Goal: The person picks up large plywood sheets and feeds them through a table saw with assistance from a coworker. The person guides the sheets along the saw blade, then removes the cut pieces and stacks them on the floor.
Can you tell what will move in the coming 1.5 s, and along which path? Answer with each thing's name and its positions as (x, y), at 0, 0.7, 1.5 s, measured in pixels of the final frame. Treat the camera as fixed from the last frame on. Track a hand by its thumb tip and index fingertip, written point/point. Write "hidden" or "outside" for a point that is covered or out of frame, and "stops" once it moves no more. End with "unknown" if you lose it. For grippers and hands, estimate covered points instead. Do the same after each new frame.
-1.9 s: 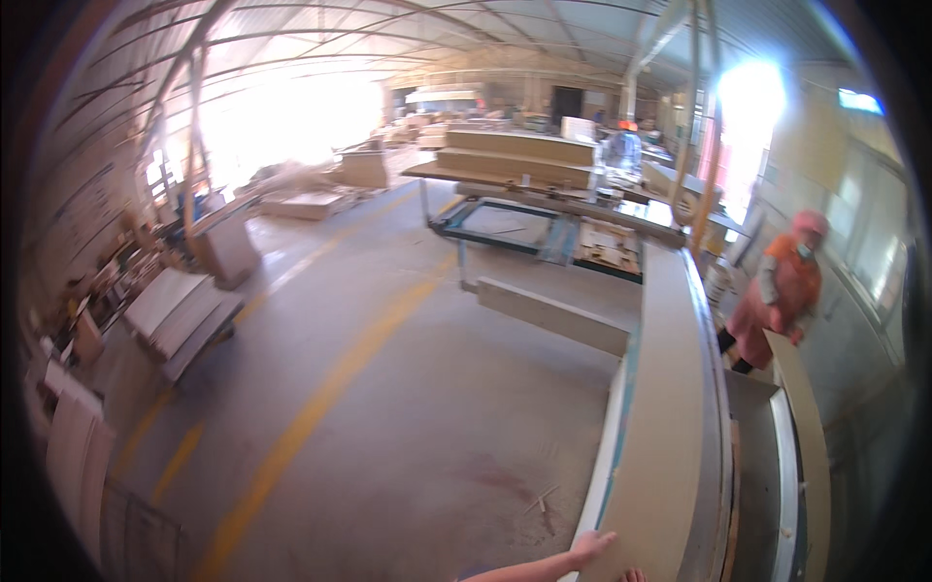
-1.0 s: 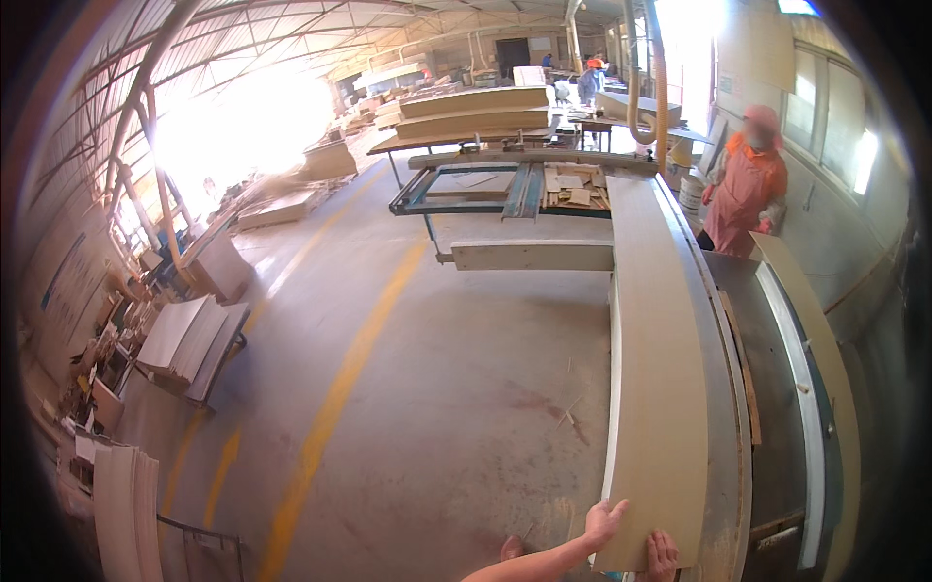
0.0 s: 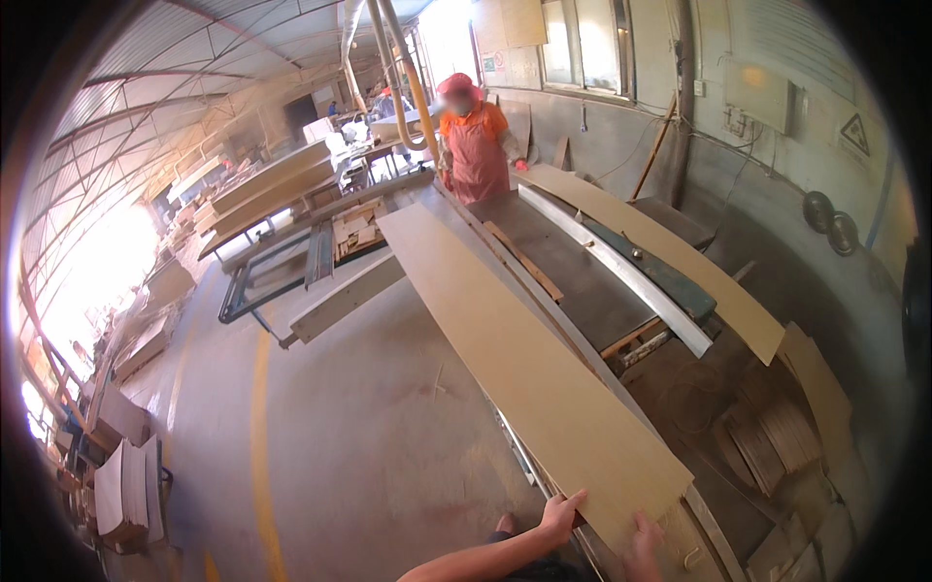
long narrow plywood panel: (524, 364) (515, 370) (578, 438)
left hand: (578, 485)/(581, 489) (446, 357)/(452, 363) (520, 433)/(523, 437)
right hand: (637, 509)/(636, 504) (721, 574)/(723, 570) unknown

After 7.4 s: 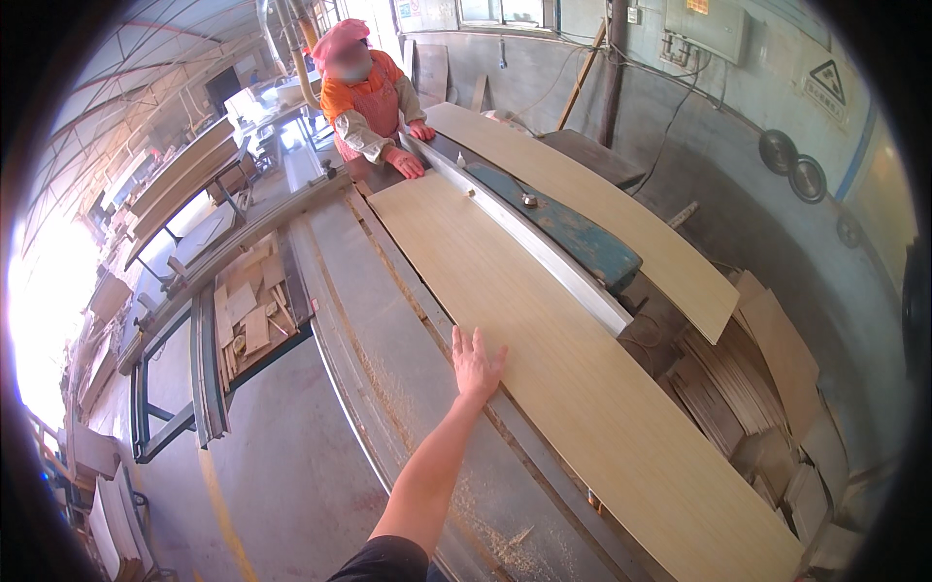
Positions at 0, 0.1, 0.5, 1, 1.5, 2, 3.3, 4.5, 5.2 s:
long narrow plywood panel: (561, 356) (561, 355) (550, 350) (542, 338) (538, 336) (529, 329) (499, 282) (466, 236) (445, 217)
left hand: (504, 348)/(474, 329) (503, 346)/(473, 326) (493, 341)/(457, 324) (545, 405)/(519, 385) (531, 385)/(508, 365) (509, 365)/(488, 350) (538, 389)/(509, 364) (497, 333)/(471, 318) (543, 387)/(502, 340)

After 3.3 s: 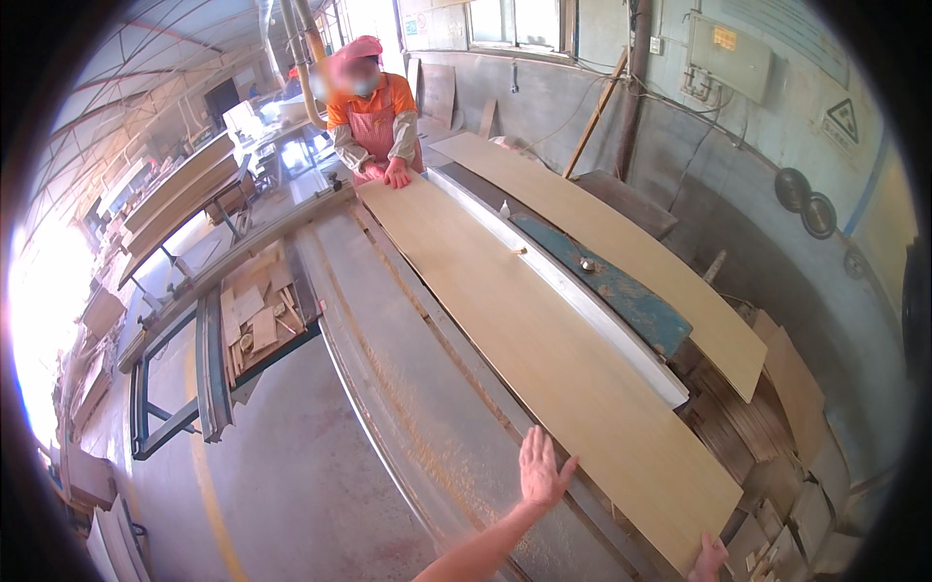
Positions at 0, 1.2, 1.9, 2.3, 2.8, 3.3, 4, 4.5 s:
long narrow plywood panel: (527, 339) (491, 287) (470, 266) (462, 265) (452, 243) (431, 230) (418, 217) (402, 210)
left hand: (573, 453)/(543, 429) (531, 399)/(502, 381) (579, 453)/(537, 406) (556, 432)/(514, 388) (528, 387)/(490, 350) (504, 364)/(478, 340) (403, 372)/(391, 386) (384, 353)/(370, 367)
right hand: (706, 538)/(706, 536) (645, 459)/(645, 460) (601, 409)/(606, 411) (580, 399)/(588, 395) (561, 357)/(548, 347) (543, 335)/(523, 327) (522, 293)/(498, 287) (501, 272)/(478, 268)

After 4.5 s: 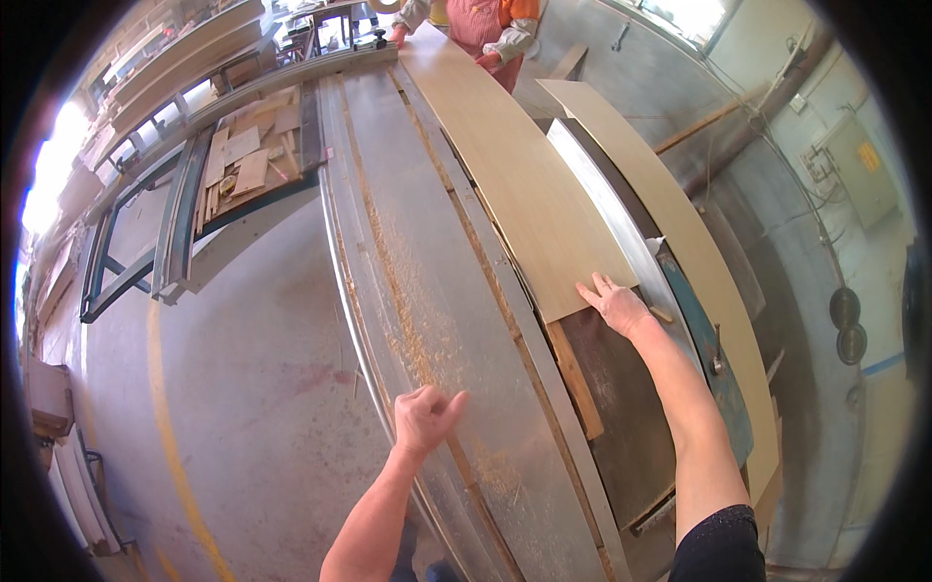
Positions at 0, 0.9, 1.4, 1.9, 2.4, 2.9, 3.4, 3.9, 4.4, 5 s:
long narrow plywood panel: (510, 167) (475, 121) (580, 128) stops
metal sliding saw table with teal frame: (396, 189) (396, 189) (396, 189) (396, 189) (360, 176) (378, 178) (403, 245) (399, 246) (376, 221) (371, 184)
left hand: (461, 396)/(440, 410) (419, 332)/(399, 353) (408, 308)/(389, 328) (387, 342)/(377, 349) (270, 579)/(264, 578) outside outside outside outside (301, 540)/(297, 540)
right hand: (603, 299)/(579, 281) (564, 233)/(537, 215) (601, 181)/(590, 170) (448, 516)/(442, 490) (423, 553)/(425, 525) (445, 565)/(437, 536) (460, 581)/(450, 557) (464, 576)/(452, 552) (455, 557)/(446, 530) (452, 543)/(444, 516)

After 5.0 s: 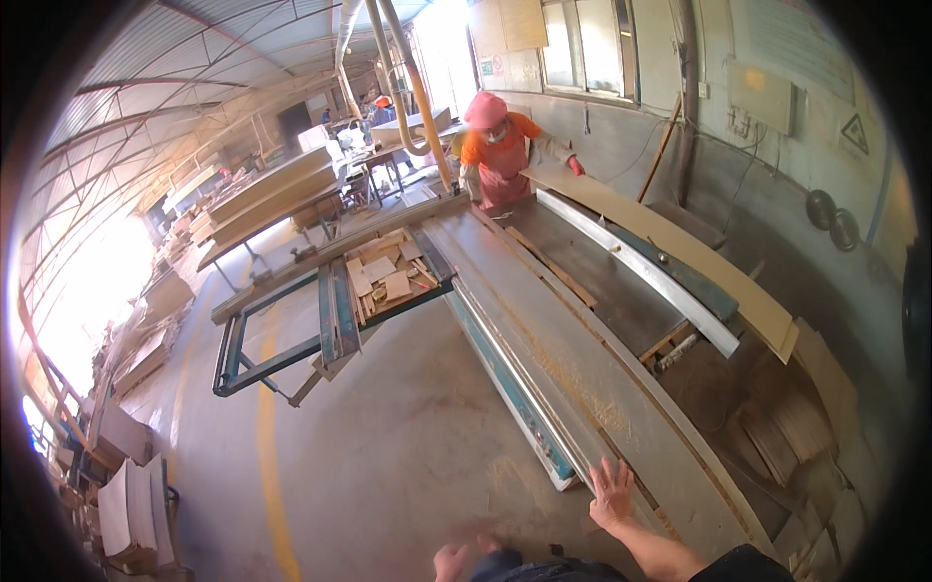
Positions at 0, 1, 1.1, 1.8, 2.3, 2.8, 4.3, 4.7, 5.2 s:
metal sliding saw table with teal frame: (513, 284) (494, 274) (484, 268) (474, 250) (486, 244) (496, 271) stops
small rectangular plywood scrap: (396, 285) (396, 285) (396, 285) (396, 285) (410, 269) (478, 291) hidden (423, 378) (412, 327)
left hand: (465, 547)/(460, 550) (433, 463)/(428, 466) (424, 422)/(420, 425) (415, 278)/(412, 287) (410, 277)/(410, 287) (458, 310)/(456, 313) (409, 456)/(403, 460) (407, 439)/(405, 444) (397, 461)/(395, 471)
right hand: (600, 496)/(594, 469) (597, 495)/(595, 476) (590, 491)/(592, 469) (517, 380)/(514, 356) (508, 385)/(511, 359) (492, 370)/(505, 345) (538, 357)/(537, 360) (452, 373)/(457, 374) (461, 356)/(464, 355)

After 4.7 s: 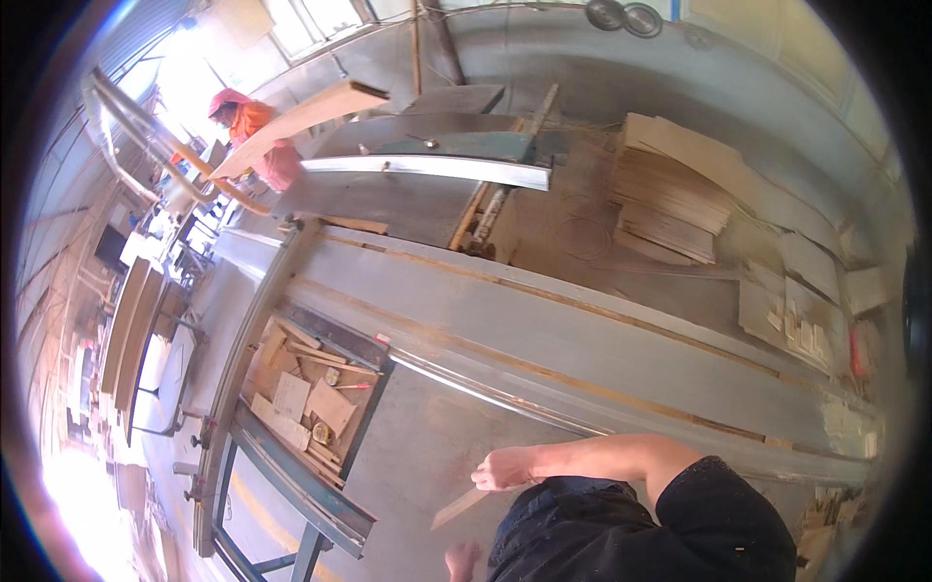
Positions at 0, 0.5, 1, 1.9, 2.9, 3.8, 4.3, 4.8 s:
metal sliding saw table with teal frame: (437, 308) (437, 308) (437, 308) (443, 363) (554, 388) hidden hidden hidden
small rectangular plywood scrap: (460, 506) (381, 447) (324, 395) (325, 401) (325, 401) hidden hidden hidden
left hand: (469, 543)/(470, 547) (478, 567)/(483, 575) (505, 555)/(507, 559) (549, 557)/(546, 559) outside outside unknown
right hand: (483, 469)/(488, 465) (469, 436)/(471, 432) (341, 414)/(354, 413) (677, 455)/(663, 442) (702, 528)/(696, 526) outside unknown

